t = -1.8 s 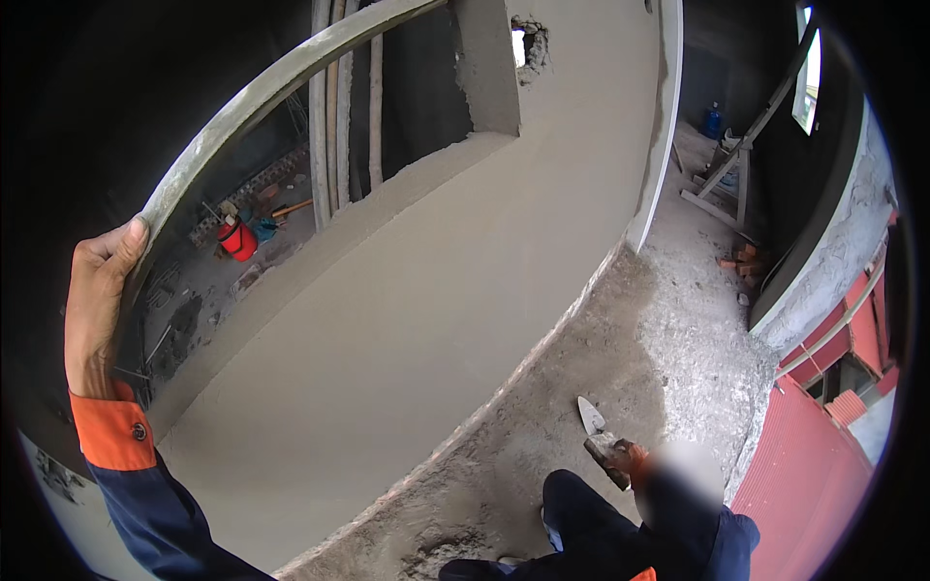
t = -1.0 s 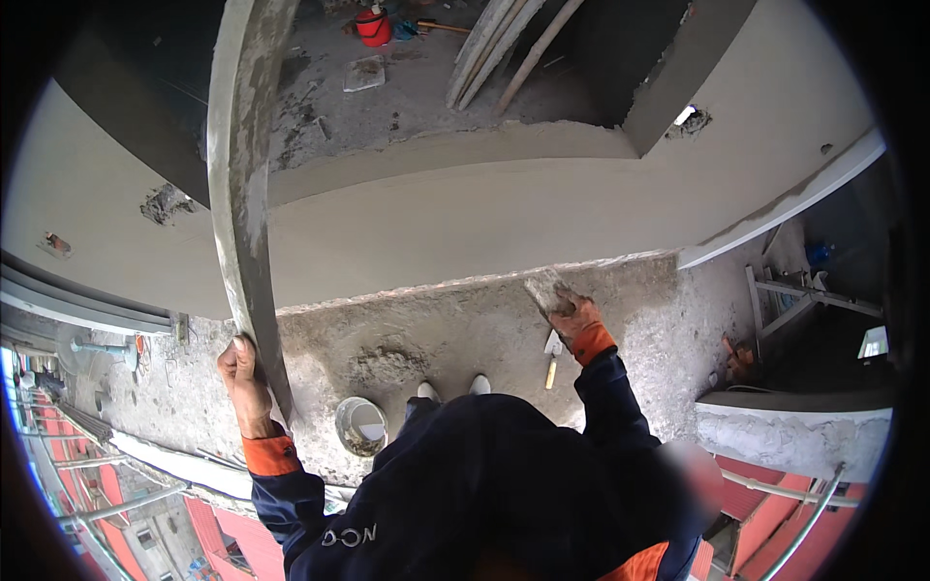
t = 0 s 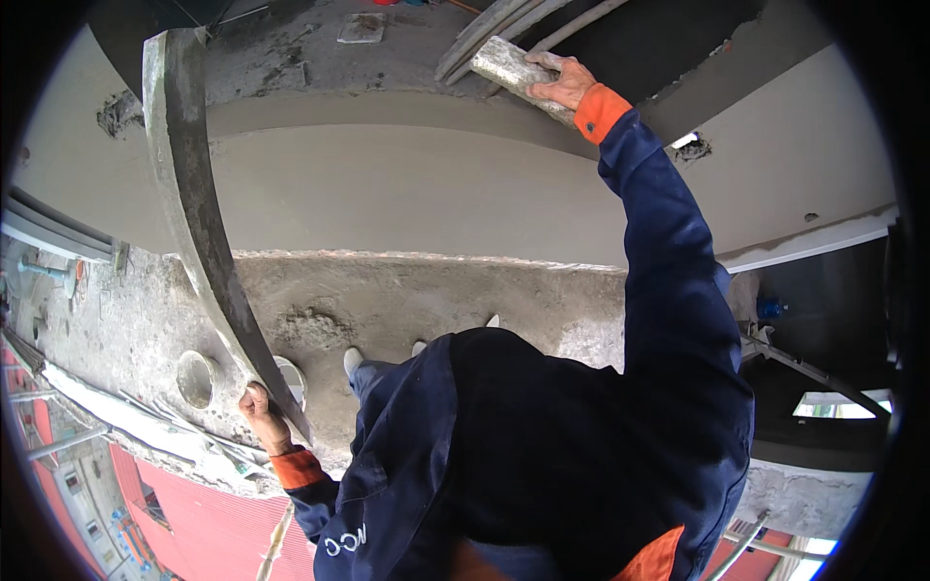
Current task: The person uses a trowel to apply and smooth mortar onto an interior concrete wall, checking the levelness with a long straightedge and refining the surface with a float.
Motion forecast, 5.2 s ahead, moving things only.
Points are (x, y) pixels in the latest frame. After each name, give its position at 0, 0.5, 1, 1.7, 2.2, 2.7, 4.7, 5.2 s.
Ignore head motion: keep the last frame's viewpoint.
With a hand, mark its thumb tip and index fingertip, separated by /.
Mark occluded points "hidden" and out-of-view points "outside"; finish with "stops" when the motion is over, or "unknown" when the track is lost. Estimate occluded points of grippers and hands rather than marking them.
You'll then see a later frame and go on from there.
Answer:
long metal straightedge: (196, 225) (225, 231) (249, 148) (621, 207) (703, 392) (694, 324) (634, 368) (635, 363)
rectangular plastering float: (523, 78) (370, 96) (608, 124) (508, 231) (567, 281) (634, 327) (608, 161) (614, 161)
left hand: (250, 386)/(268, 403) (257, 380)/(268, 402) (267, 337)/(274, 343) (477, 290)/(491, 249) (562, 300)/(572, 263) (629, 321)/(624, 284) (626, 146)/(599, 146) (626, 140)/(613, 142)
right hand: (523, 91)/(522, 59) (389, 117)/(378, 80) (608, 157)/(605, 105) (552, 279)/(543, 243) (642, 375)/(665, 354) (621, 366)/(635, 343) (605, 374)/(606, 372) (606, 372)/(609, 369)

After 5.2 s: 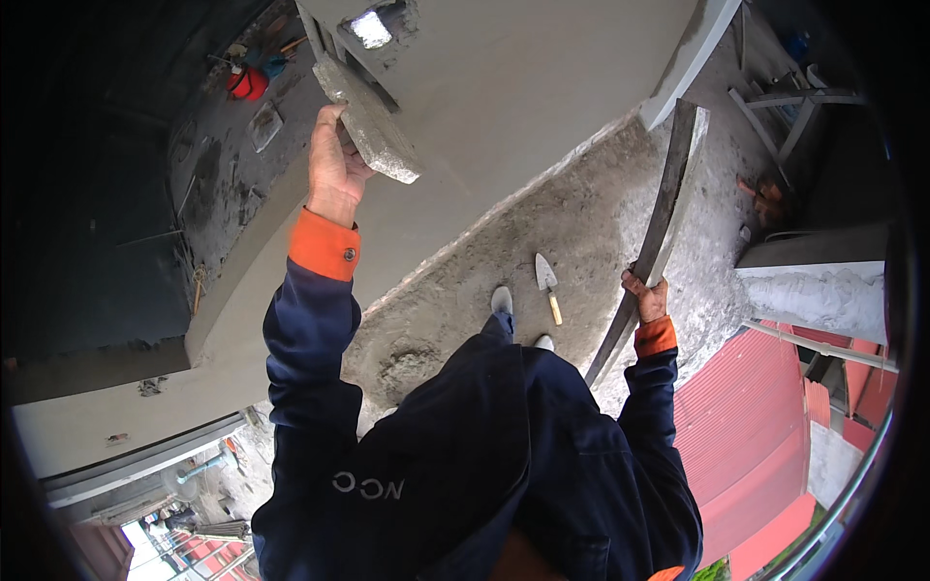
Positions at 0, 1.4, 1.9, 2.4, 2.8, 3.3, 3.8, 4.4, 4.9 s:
long metal straightedge: (658, 241) (675, 269) (673, 262) (665, 269) (665, 296) (667, 307) (671, 344) (669, 348) (637, 304)
rectangular plastering float: (368, 121) (453, 168) (430, 243) (421, 143) (446, 145) (447, 127) (431, 112) (430, 132) (445, 280)
left hand: (339, 105)/(356, 103) (458, 182)/(463, 150) (445, 268)/(395, 233) (441, 160)/(437, 124) (454, 154)/(465, 124) (453, 141)/(465, 113) (450, 134)/(435, 102) (442, 153)/(436, 123) (457, 295)/(428, 268)
right hand: (625, 275)/(631, 267) (642, 320)/(648, 310) (637, 307)/(644, 299) (618, 316)/(625, 308) (629, 341)/(636, 336) (627, 342)/(636, 337) (631, 370)/(639, 366) (633, 366)/(640, 362) (603, 344)/(614, 332)

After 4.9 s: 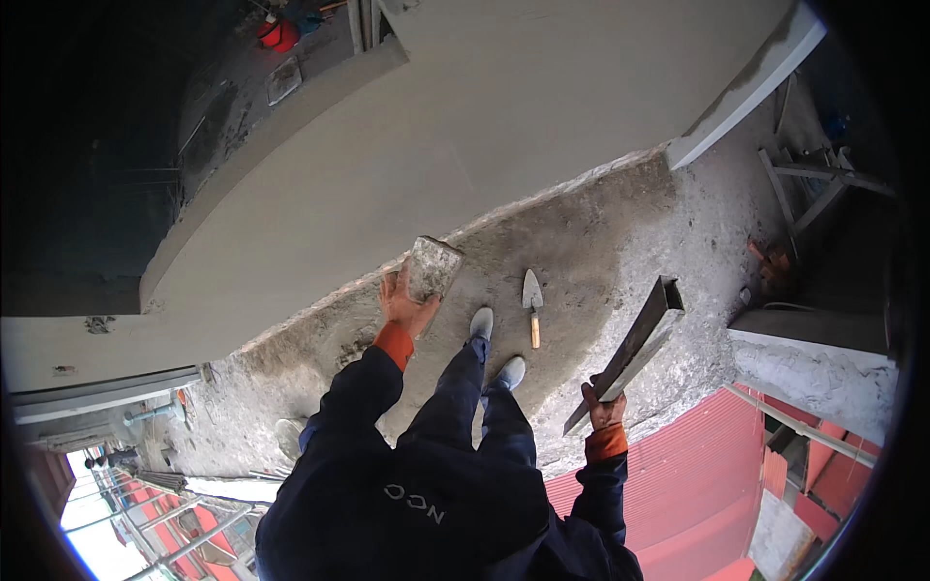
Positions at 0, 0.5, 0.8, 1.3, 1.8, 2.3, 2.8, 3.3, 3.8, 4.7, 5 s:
long metal straightedge: (631, 353) (381, 271) (259, 294) (139, 314) (123, 321) (163, 266) (183, 226) (194, 211) stops
rectangular plastering float: (429, 276) (334, 364) (287, 396) (248, 383) (237, 395) (250, 407) (263, 410) stops
left hand: (438, 296)/(413, 258) (330, 377)/(317, 354) (278, 402)/(279, 382) (239, 392)/(244, 370) (229, 405)/(235, 399) (239, 419)/(250, 407) (253, 422)/(263, 410) (254, 425)/(264, 414) stops
right hand: (583, 387)/(597, 377) (423, 349)/(430, 328) (296, 336)/(315, 333) (177, 360)/(157, 299) (157, 350)/(140, 297) (190, 282)/(168, 235) (209, 240)/(187, 198) (215, 226)/(201, 182) (213, 228)/(199, 186) stops

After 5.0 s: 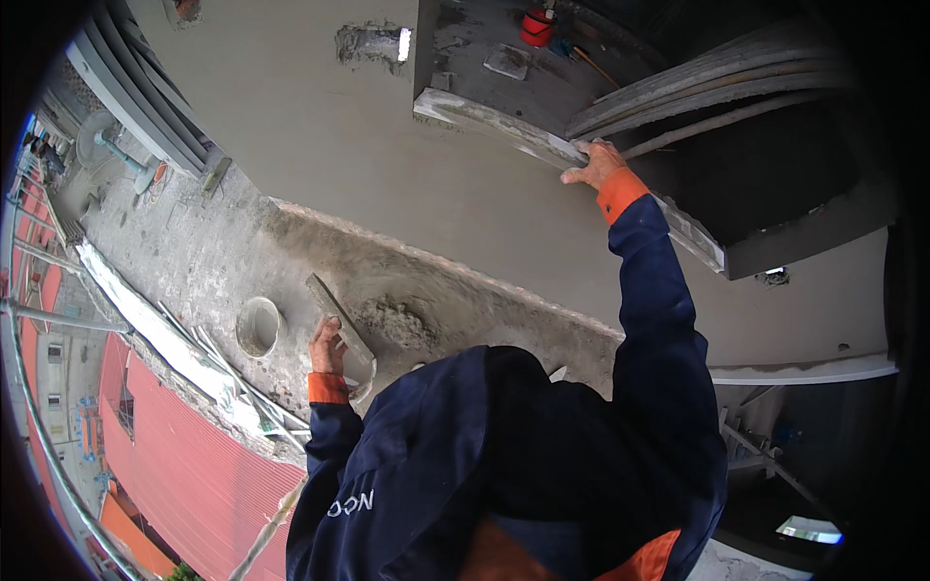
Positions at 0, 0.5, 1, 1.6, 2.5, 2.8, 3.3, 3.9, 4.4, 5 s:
long metal straightedge: (578, 157) (583, 161) (574, 160) (575, 159) (569, 154) (580, 160) (620, 184) stops
rectangular plastering float: (340, 318) (335, 319) (326, 317) (328, 316) (361, 311) (381, 290) (493, 285) (522, 379) (487, 373) (523, 333)
left hand: (330, 323)/(327, 317) (322, 321)/(324, 317) (313, 317)/(318, 312) (315, 317)/(321, 312) (351, 312)/(348, 305) (370, 294)/(365, 280) (486, 298)/(496, 255) (520, 377)/(512, 372) (491, 380)/(481, 379) (461, 376)/(457, 376)
right hand: (564, 181)/(574, 142) (563, 182)/(572, 143) (555, 179)/(564, 141) (555, 179)/(564, 141) (564, 179)/(574, 140) (571, 186)/(581, 142) (529, 324)/(534, 313) (526, 405)/(537, 395) (485, 387)/(497, 374) (511, 333)/(525, 332)

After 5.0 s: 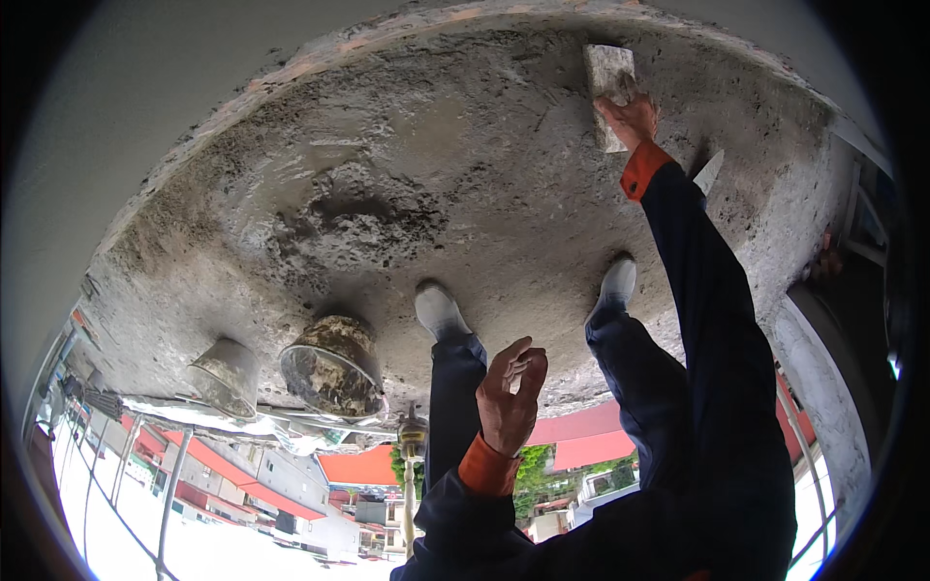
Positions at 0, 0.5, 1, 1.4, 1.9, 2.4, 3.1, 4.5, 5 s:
rectangular plastering float: (613, 96) (409, 183) (442, 253) (798, 378) hidden hidden hidden hidden hidden
left hand: (538, 360)/(528, 343) (470, 349)/(471, 334) (418, 364)/(402, 346) unknown
right hand: (587, 105)/(612, 88) (415, 218)/(410, 177) (480, 236)/(452, 243) (801, 418)/(791, 337) unknown

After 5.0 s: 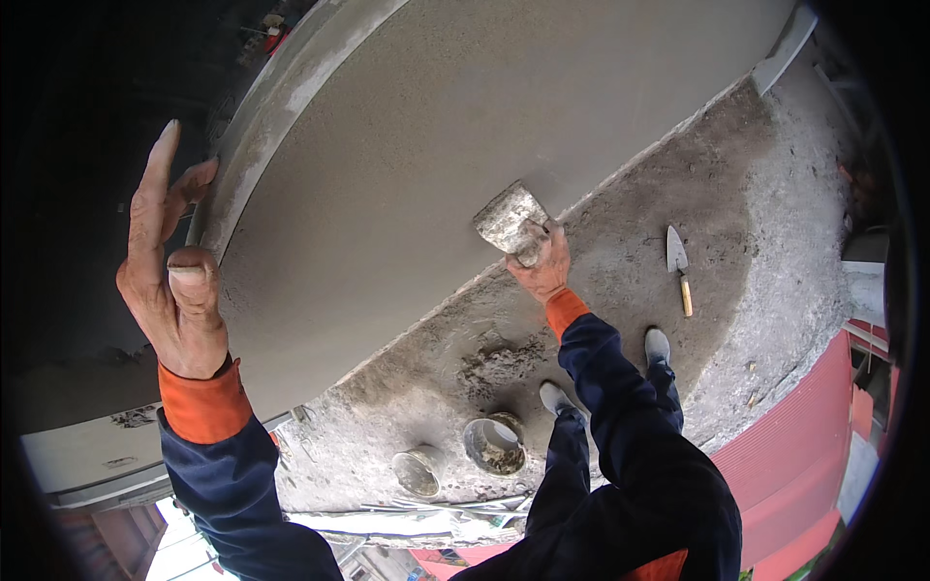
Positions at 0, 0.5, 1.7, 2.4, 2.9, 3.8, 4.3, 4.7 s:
long metal straightedge: (250, 157) hidden hidden (199, 265) stops
rectangular plastering float: (516, 225) (587, 339) (553, 396) (450, 412) (340, 455) (289, 400) (327, 431) (330, 439)
pointed trowel with wooden handle: (679, 266) (679, 266) (505, 313) (436, 405) (344, 469) (241, 366) (226, 351) (227, 350)
left hand: (209, 293)/(188, 139) (569, 376)/(566, 361) (563, 409)/(560, 406) (470, 421)/(465, 420) (363, 478)/(356, 463) (307, 433)/(302, 406) (342, 462)/(339, 436) (348, 469)/(344, 445)
right hand: (517, 251)/(536, 220) (614, 342)/(593, 323) (529, 314)/(530, 299) (480, 409)/(480, 392) (398, 478)/(381, 453) (285, 379)/(279, 339) (270, 369)/(283, 329) (265, 362)/(282, 339)

